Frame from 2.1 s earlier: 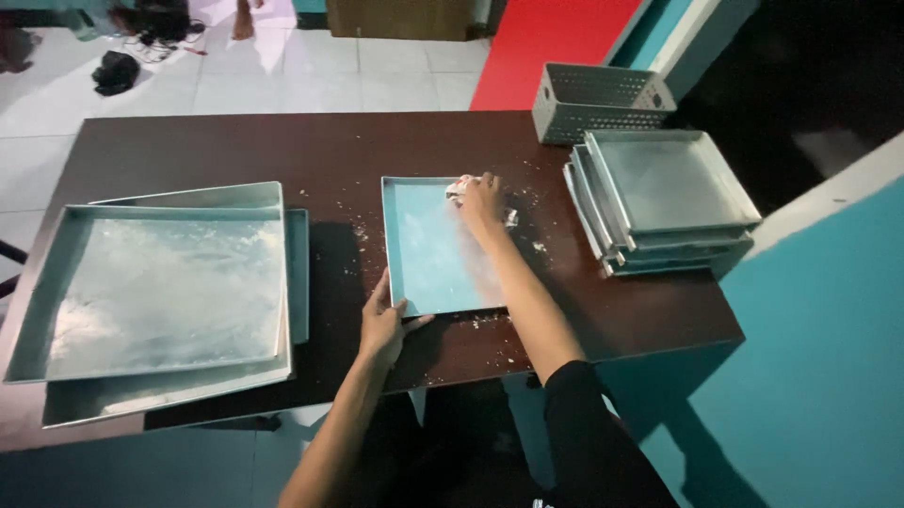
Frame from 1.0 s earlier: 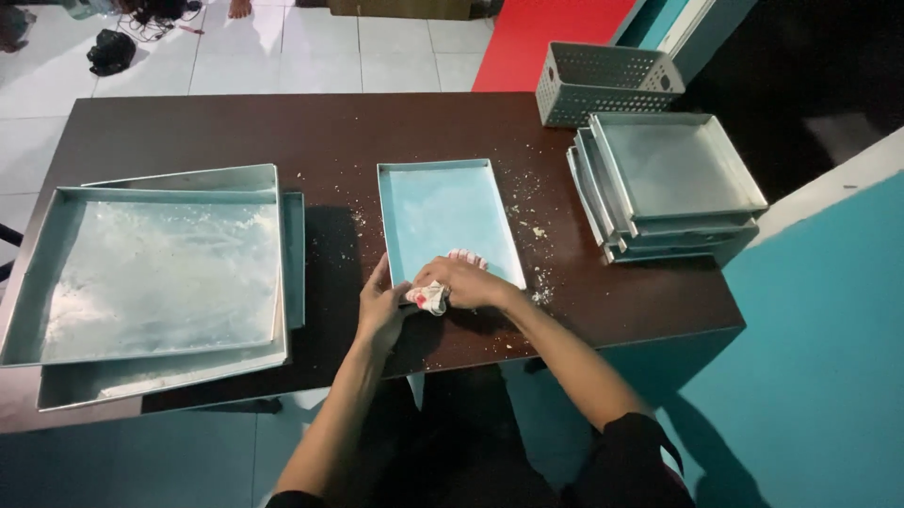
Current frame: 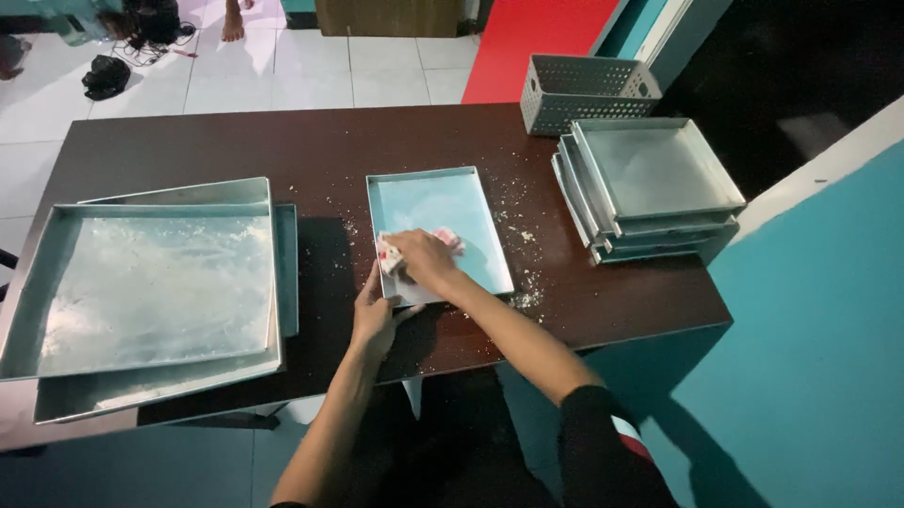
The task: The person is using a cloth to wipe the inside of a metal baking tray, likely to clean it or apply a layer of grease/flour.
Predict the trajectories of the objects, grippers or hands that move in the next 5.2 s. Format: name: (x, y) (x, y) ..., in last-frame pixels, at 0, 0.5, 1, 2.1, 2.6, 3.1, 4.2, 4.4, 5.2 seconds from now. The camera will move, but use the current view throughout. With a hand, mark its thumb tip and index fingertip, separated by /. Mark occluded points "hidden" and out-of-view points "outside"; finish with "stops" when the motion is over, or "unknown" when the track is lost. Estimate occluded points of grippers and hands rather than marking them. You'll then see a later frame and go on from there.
red and white cloth: (410, 253) (418, 191) (450, 187) (434, 288) (492, 278) (469, 196) (399, 228) (410, 268) (490, 287)
left hand: (416, 300)/(396, 256) (397, 296)/(372, 260) (400, 297)/(379, 257) (407, 286)/(381, 257) (407, 302)/(383, 262) (404, 303)/(382, 262) (399, 281)/(381, 258) (391, 267)/(384, 260) (406, 300)/(382, 263)
right hand: (408, 261)/(386, 242) (398, 182)/(395, 188) (436, 199)/(432, 177) (433, 303)/(412, 297) (499, 291)/(496, 280) (457, 198)/(464, 185) (401, 238)/(387, 224) (424, 279)/(400, 273) (500, 305)/(471, 287)

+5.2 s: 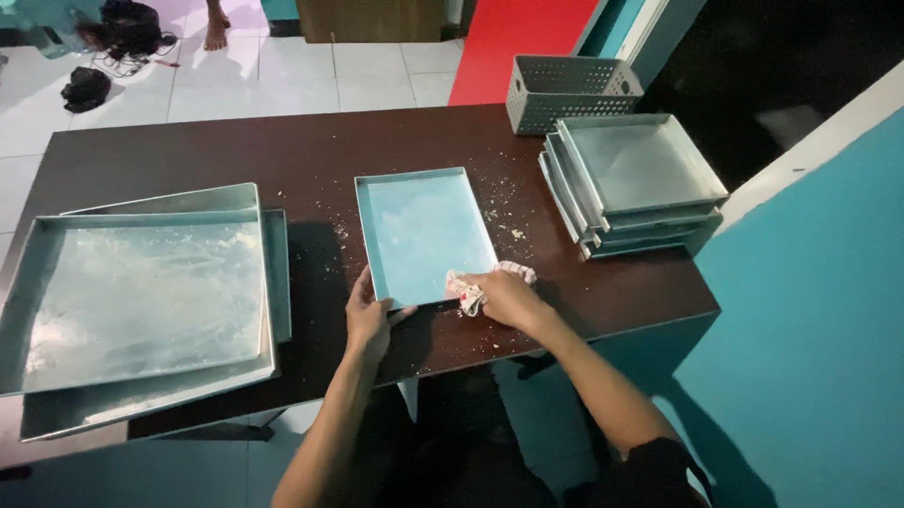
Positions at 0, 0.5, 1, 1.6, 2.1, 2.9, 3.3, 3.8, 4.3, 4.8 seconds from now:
red and white cloth: (480, 286) (452, 216) (406, 192) (393, 242) (423, 295) (466, 261) (438, 196) (406, 275) (465, 276) (391, 283)
left hand: (397, 302)/(372, 266) (393, 303)/(370, 266) (390, 298)/(364, 261) (397, 271)/(384, 258) (400, 292)/(377, 267) (390, 298)/(367, 265) (388, 299)/(365, 265) (380, 277)/(366, 264) (377, 281)/(363, 262) (383, 274)/(375, 259)
right hand: (491, 304)/(462, 287) (451, 232)/(437, 209) (398, 212)/(391, 186) (401, 258)/(377, 242) (426, 307)/(395, 298) (471, 280)/(454, 253) (425, 210)/(428, 197) (419, 284)/(400, 278) (485, 285)/(464, 272) (400, 292)/(387, 277)

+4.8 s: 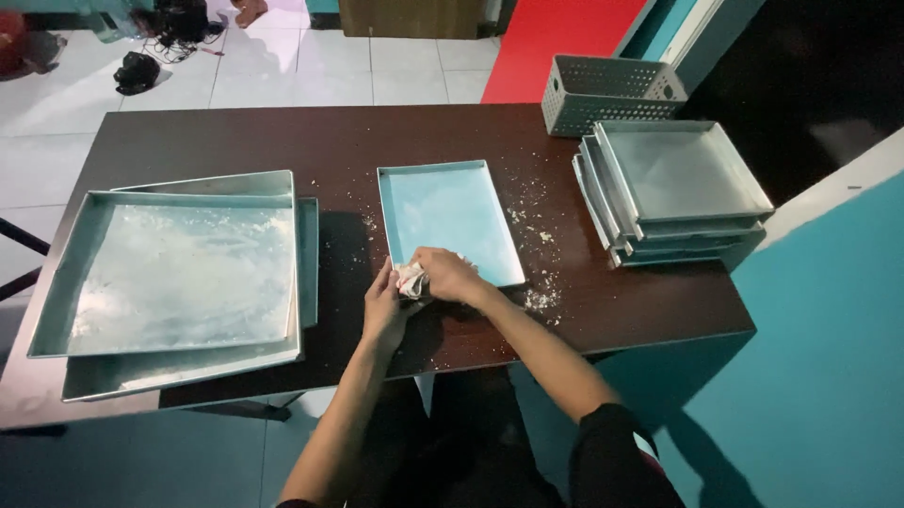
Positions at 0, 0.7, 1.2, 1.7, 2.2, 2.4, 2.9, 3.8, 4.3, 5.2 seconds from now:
red and white cloth: (418, 277) (413, 183) (456, 197) (469, 214) (410, 202) (418, 244) (485, 280) (400, 217) (453, 185) (408, 245)
left hand: (413, 266)/(406, 251) (397, 270)/(388, 253) (398, 277)/(390, 259) (401, 277)/(392, 257) (400, 278)/(392, 260) (416, 279)/(405, 258) (404, 277)/(395, 258) (397, 272)/(389, 256) (394, 272)/(384, 256) (417, 279)/(406, 254)
right hand: (427, 286)/(414, 270) (411, 196)/(402, 178) (464, 204)/(451, 193) (471, 228)/(467, 212) (411, 211)/(402, 200) (434, 248)/(416, 235) (506, 289)/(481, 274) (402, 225)/(389, 217) (454, 192)/(445, 176) (417, 249)/(405, 242)

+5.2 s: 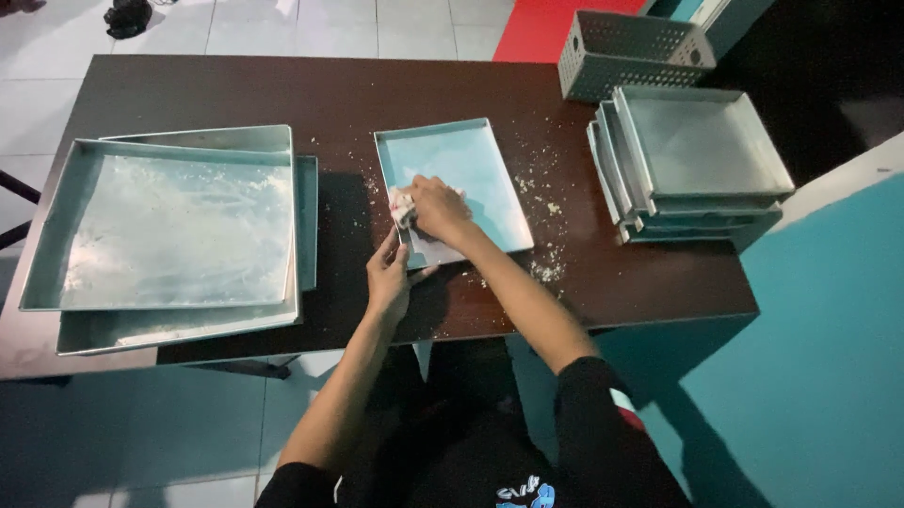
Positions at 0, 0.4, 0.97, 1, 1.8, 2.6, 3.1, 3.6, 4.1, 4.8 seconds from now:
red and white cloth: (412, 207) (454, 147) (458, 242) (451, 248) (439, 148) (430, 240) (462, 147) (456, 242) (422, 205) (419, 235)
left hand: (421, 243)/(410, 217) (402, 236)/(391, 218) (405, 235)/(395, 218) (404, 236)/(395, 219) (402, 239)/(392, 221) (426, 242)/(413, 219) (404, 234)/(394, 215) (412, 243)/(400, 221) (407, 232)/(395, 216) (406, 223)/(417, 224)
right hand: (422, 212)/(409, 204) (447, 161)/(439, 143) (470, 251)/(457, 239) (465, 255)/(449, 243) (444, 159)/(438, 150) (448, 243)/(438, 232) (462, 151)/(456, 144) (481, 251)/(466, 236) (433, 212)/(420, 200) (430, 243)/(419, 230)

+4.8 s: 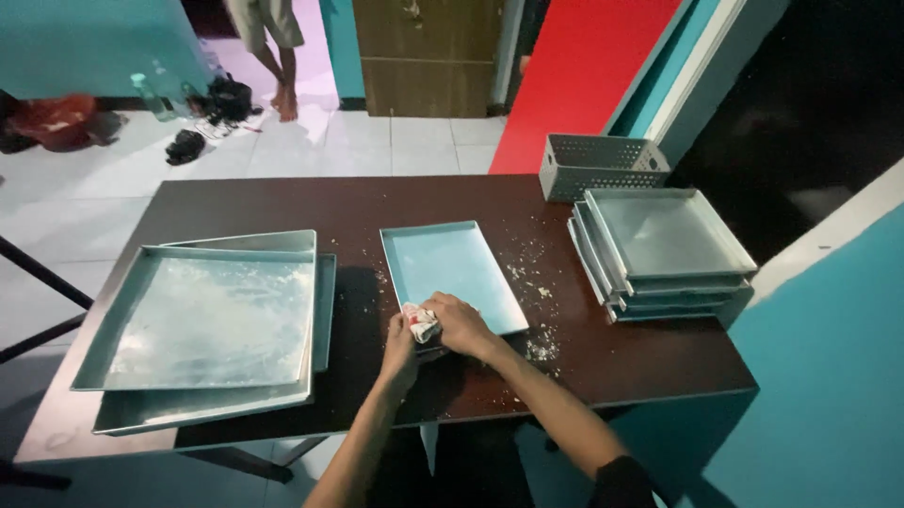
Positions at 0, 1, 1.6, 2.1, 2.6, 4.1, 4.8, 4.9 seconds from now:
small metal baking tray: (451, 281) (454, 278) (443, 268) (435, 265) (428, 249) (449, 264) (439, 248) (435, 243)
red and white cloth: (424, 322) (433, 323) (450, 326) (472, 259) (452, 310) (472, 232) (416, 300) (424, 320)
left hand: (411, 310)/(422, 312) (409, 301)/(421, 302) (405, 291)/(418, 297) (395, 286)/(407, 288) (390, 270)/(399, 276) (401, 286)/(400, 278) (383, 280)/(398, 275) (381, 265)/(395, 259)
right hand: (434, 329)/(424, 317) (438, 335)/(433, 313) (448, 343)/(432, 324) (477, 271)/(471, 246) (462, 329)/(436, 308) (473, 239)/(467, 220) (421, 308)/(410, 291) (422, 330)/(409, 312)

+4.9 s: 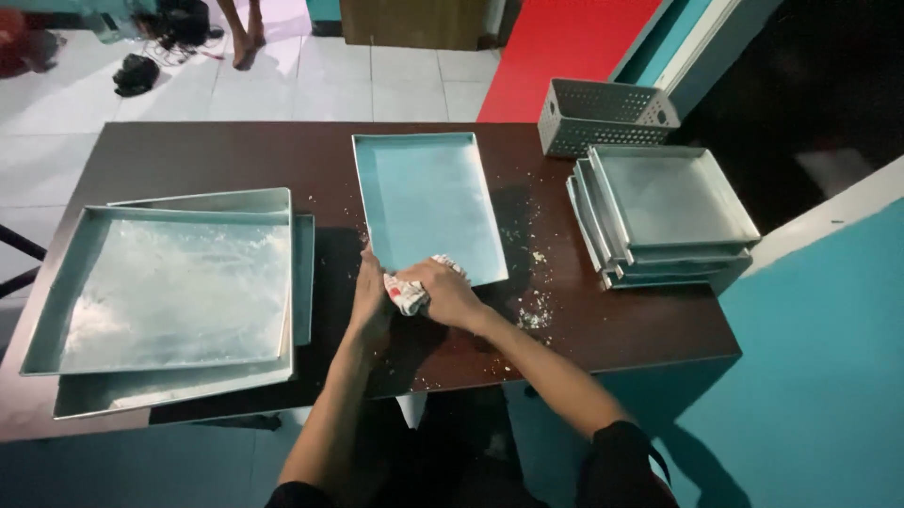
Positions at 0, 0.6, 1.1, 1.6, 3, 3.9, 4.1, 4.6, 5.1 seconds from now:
small metal baking tray: (428, 212) (428, 225) (433, 239) (438, 239) (423, 224) (449, 225) (439, 228) (467, 246) (435, 225)
red and white cloth: (414, 288) (467, 253) (434, 185) (417, 185) (420, 293) (424, 265) (434, 265) (445, 190) (411, 258)
left hand: (368, 240)/(382, 227) (387, 248)/(384, 234) (386, 260)/(381, 245) (393, 263)/(389, 248) (380, 249)/(373, 237) (410, 256)/(407, 245) (385, 256)/(382, 244) (429, 271)/(421, 249) (387, 257)/(382, 239)
right hand: (412, 299)/(398, 279) (484, 276)/(476, 246) (430, 197)/(428, 175) (416, 197)/(398, 176) (445, 304)/(423, 289) (419, 295)/(408, 263) (437, 300)/(419, 262) (433, 214)/(434, 177) (397, 289)/(391, 257)

